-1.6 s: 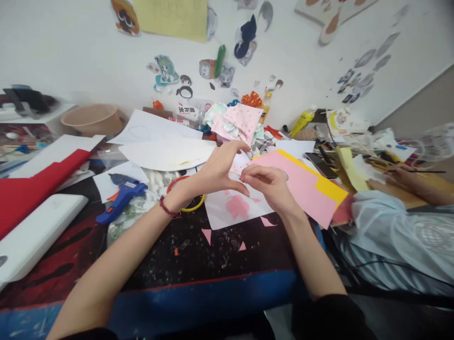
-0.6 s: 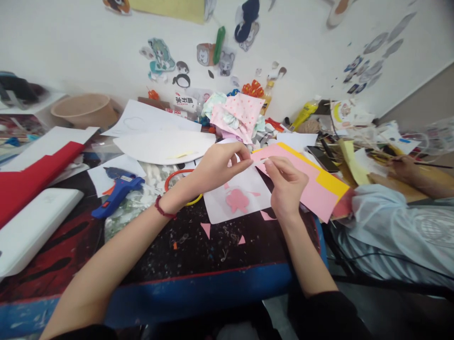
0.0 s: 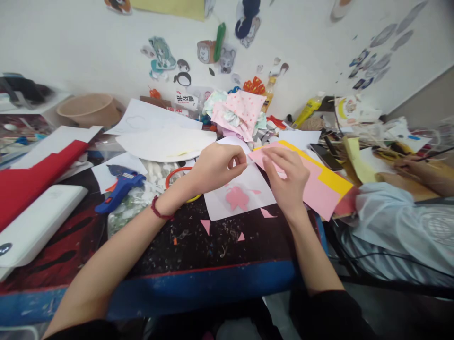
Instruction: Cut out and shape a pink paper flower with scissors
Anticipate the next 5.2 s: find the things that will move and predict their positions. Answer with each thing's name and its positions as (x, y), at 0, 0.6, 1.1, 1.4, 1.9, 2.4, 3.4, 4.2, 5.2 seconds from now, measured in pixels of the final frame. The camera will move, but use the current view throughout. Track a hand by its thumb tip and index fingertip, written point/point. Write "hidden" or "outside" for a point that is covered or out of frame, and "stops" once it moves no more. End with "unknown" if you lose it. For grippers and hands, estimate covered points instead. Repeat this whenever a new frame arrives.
small white tape strip: (255, 151) (227, 174) (229, 177) (229, 179) (230, 181) (230, 182) (236, 196) (286, 199) (337, 235)
left hand: (245, 164)/(242, 169) (220, 180)/(222, 181) (221, 183)/(223, 184) (222, 184)/(224, 186) (222, 186)/(224, 187) (221, 188)/(223, 187) (228, 196)/(230, 197) (227, 198)/(229, 200) (228, 201)/(230, 202)
right hand: (267, 158)/(262, 152) (251, 193)/(242, 184) (249, 194)/(238, 188) (249, 194)/(238, 188) (250, 194)/(238, 187) (250, 194)/(238, 187) (243, 198)/(242, 200) (293, 198)/(293, 203) (334, 234)/(338, 238)

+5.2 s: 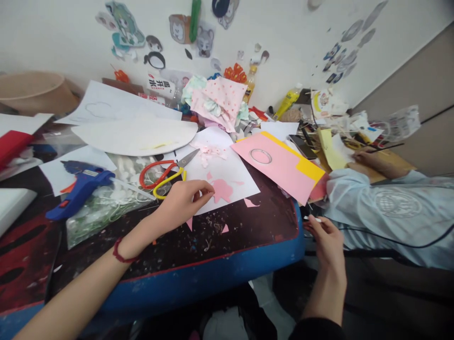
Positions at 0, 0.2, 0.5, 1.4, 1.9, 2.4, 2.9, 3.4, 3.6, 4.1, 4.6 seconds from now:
left hand: (211, 194)/(213, 196) (211, 195)/(213, 197) (212, 195)/(214, 198) (212, 193)/(212, 190) (216, 196)/(220, 190) (215, 196)/(219, 190) (216, 197)/(218, 192) (224, 183)/(217, 178) (223, 183)/(219, 178) (222, 182)/(220, 182) (227, 179)/(224, 180)
right hand: (309, 217)/(313, 221) (305, 216)/(308, 219) (301, 216)/(307, 219) (317, 212)/(316, 214) (245, 201)/(228, 190) (244, 203)/(224, 189) (243, 203)/(223, 190) (242, 203)/(223, 190) (242, 203)/(224, 190) (241, 203)/(224, 191) (247, 201)/(231, 185)

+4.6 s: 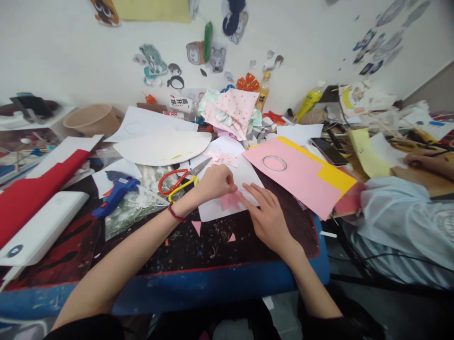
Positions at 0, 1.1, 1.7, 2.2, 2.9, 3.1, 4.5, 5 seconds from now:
pink paper flower cutout: (232, 198) (188, 113) (241, 108) (352, 97) (270, 79) (240, 60) (240, 29) hidden
left hand: (235, 187)/(232, 188) (182, 99)/(185, 104) (149, 40)/(169, 80) (226, 93)/(220, 149) (249, 124)/(231, 107) (215, 94)/(210, 97) (211, 107)/(207, 114) (176, 182)/(182, 182)
right hand: (254, 210)/(237, 194) (174, 110)/(187, 125) unknown

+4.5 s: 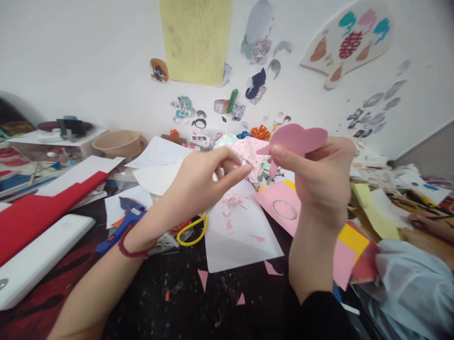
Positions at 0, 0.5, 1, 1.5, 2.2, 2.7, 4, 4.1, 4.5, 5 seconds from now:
pink paper flower cutout: (294, 143) (393, 152) (442, 156) (300, 144) (280, 148) (281, 152) (351, 158) (349, 160) (348, 161) (358, 164)
red and yellow handled scissors: (195, 225) (201, 212) (213, 161) (228, 113) (229, 126) (236, 129) (254, 159) (254, 158) (253, 159) (256, 163)
left hand: (249, 172)/(240, 172) (189, 220)/(194, 219) (209, 180)/(193, 188) (270, 155)/(245, 147) (262, 153)/(231, 152) (260, 154)/(235, 151) (254, 183)/(233, 155) (254, 181)/(233, 155) (249, 180)/(231, 156) (247, 181)/(231, 159)
right hand: (268, 147)/(273, 161) (337, 154)/(332, 176) (378, 155)/(370, 166) (267, 150)/(275, 167) (252, 158)/(263, 171) (250, 158)/(260, 169) (287, 163)/(302, 163) (287, 163)/(300, 166) (291, 165)/(298, 167) (296, 169)/(306, 170)

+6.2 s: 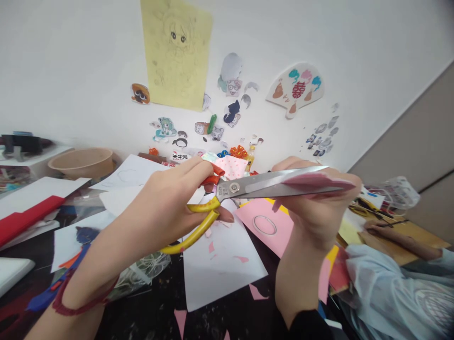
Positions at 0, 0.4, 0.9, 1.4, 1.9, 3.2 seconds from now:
pink paper flower cutout: (314, 183) (313, 181) (306, 179) (305, 179) (307, 180) (242, 193)
red and yellow handled scissors: (233, 188) (233, 187) (231, 182) (232, 183) (233, 184) (218, 165)
left hand: (228, 208)/(206, 193) (229, 205)/(208, 192) (214, 200)/(206, 183) (215, 203)/(208, 183) (215, 205)/(205, 189) (238, 194)/(216, 187)
right hand: (278, 192)/(286, 182) (268, 189)/(282, 179) (266, 185)/(279, 190) (263, 185)/(279, 200) (264, 188)/(281, 202) (227, 208)/(245, 219)

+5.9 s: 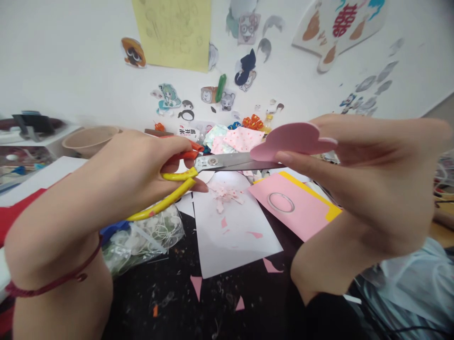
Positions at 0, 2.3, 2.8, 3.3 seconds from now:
pink paper flower cutout: (292, 143) hidden (309, 132) (317, 115)
red and yellow handled scissors: (211, 161) (222, 164) (222, 163) (181, 115)
left hand: (206, 185)/(191, 166) (207, 181)/(202, 160) (214, 187)/(198, 159) (191, 145)/(171, 140)

